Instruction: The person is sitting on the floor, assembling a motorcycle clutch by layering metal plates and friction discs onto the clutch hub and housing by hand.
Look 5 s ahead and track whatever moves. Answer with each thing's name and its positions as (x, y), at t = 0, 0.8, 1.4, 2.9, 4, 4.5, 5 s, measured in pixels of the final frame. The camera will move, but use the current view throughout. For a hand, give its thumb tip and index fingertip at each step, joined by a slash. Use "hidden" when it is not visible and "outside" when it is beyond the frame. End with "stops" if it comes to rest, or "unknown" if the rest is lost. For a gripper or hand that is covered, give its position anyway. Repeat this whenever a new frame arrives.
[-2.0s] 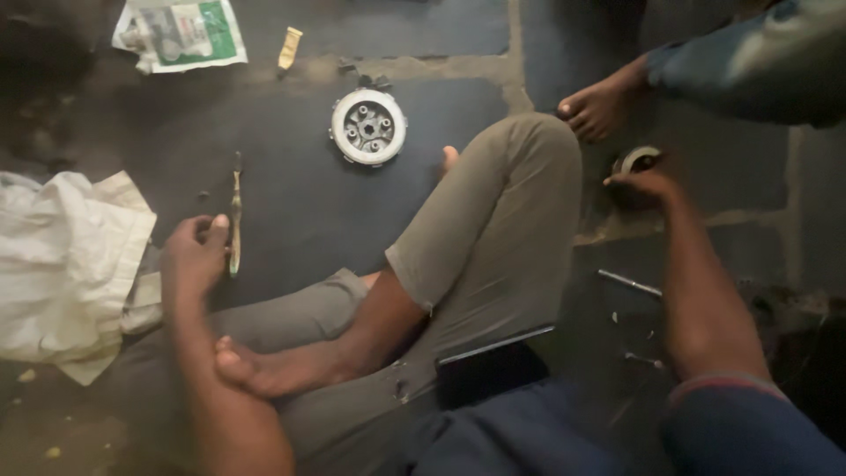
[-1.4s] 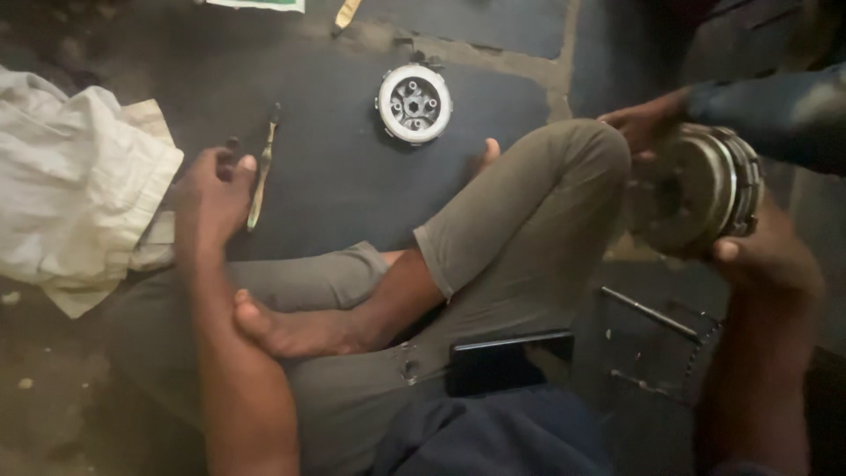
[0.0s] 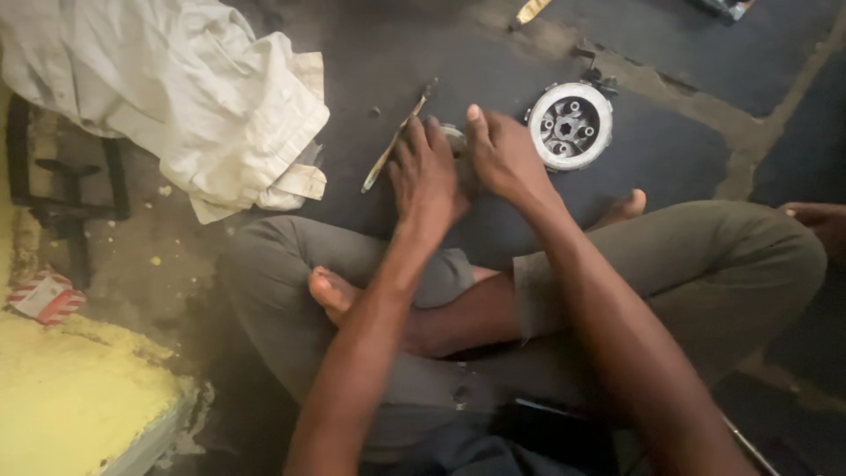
splined metal clutch hub: (456, 156) (451, 154) (450, 155) (472, 146) (462, 149) (460, 151) (459, 144)
left hand: (465, 185)/(429, 116) (423, 148)/(417, 146) (414, 132)/(408, 140) (472, 178)/(476, 157) (433, 144)/(424, 143) (434, 143)/(423, 147) (429, 141)/(418, 141)
right hand: (475, 111)/(479, 128) (500, 141)/(493, 134) (497, 144)/(494, 133) (522, 97)/(501, 114) (508, 132)/(506, 123) (511, 142)/(501, 129) (509, 139)/(501, 124)

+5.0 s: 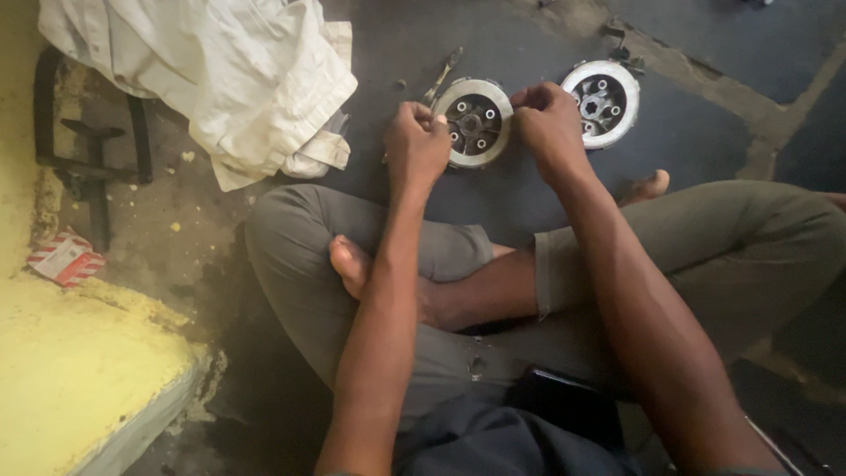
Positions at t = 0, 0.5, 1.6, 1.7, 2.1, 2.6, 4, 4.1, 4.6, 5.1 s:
splined metal clutch hub: (472, 123) (477, 123) (475, 119) (476, 117) (478, 110) (485, 118) (530, 92) (520, 103) (485, 120) (498, 126)
stack of ring-shaped clutch plates: hidden hidden hidden hidden hidden hidden (404, 135) (399, 139) (399, 122) (447, 106)
left hand: (442, 118)/(431, 119) (436, 124)/(434, 113) (440, 117)/(434, 103) (439, 117)/(434, 103) (442, 108)/(442, 88) (445, 99)/(437, 70) (445, 160)/(409, 85) (435, 158)/(398, 87) (436, 135)/(373, 69) (436, 119)/(425, 44)
right hand: (523, 119)/(515, 104) (507, 121)/(514, 100) (511, 115)/(511, 97) (509, 114)/(510, 95) (512, 99)/(510, 80) (553, 75)/(536, 76) (530, 80)/(552, 62) (521, 88)/(539, 71) (506, 99)/(517, 71) (523, 76)/(521, 57)

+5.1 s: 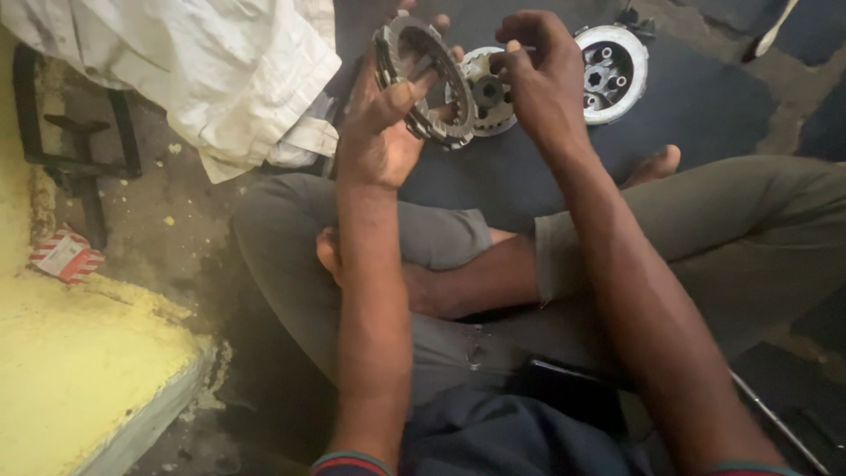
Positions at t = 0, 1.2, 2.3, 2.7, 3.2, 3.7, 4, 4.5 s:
stack of ring-shaped clutch plates: (423, 82) (503, 74) (433, 53) (324, 67) (310, 72) (320, 73) (321, 70) (398, 76)
dark tabbed friction disc: hidden hidden (510, 88) (487, 97) (469, 98) (472, 102) (472, 101) (459, 106)
left hand: (408, 99)/(398, 11) (538, 125)/(522, 27) (496, 67)/outside (378, 73)/(286, 8) (353, 65)/(282, 12) (364, 71)/(289, 17) (368, 67)/(294, 13) (461, 101)/(368, 25)
right hand: (514, 42)/(511, 21) outside (561, 28)/(565, 14) (526, 63)/(529, 59) (514, 78)/(520, 69) (518, 88)/(528, 75) (523, 76)/(521, 71) (489, 41)/(479, 58)

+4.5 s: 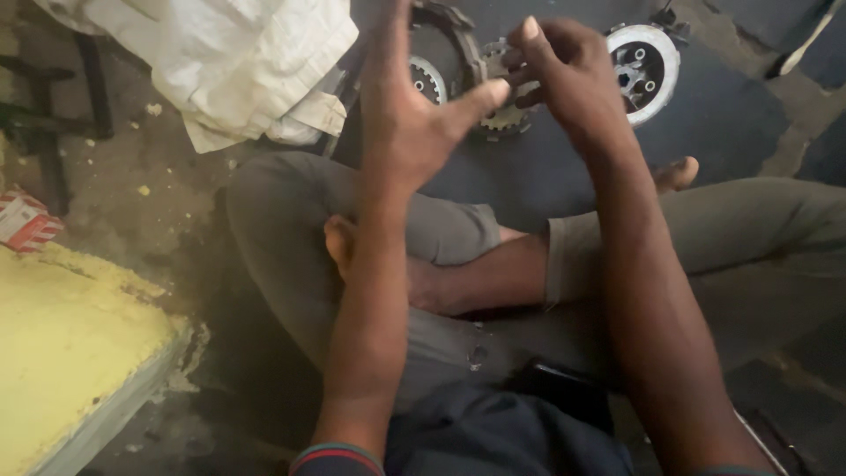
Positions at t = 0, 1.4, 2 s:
dark clutch ring disc: hidden (506, 50) (527, 31)
left hand: (498, 91)/outside (460, 59)/(452, 39) (423, 39)/(410, 21)
right hand: (533, 25)/(513, 43) (590, 16)/(551, 6) outside

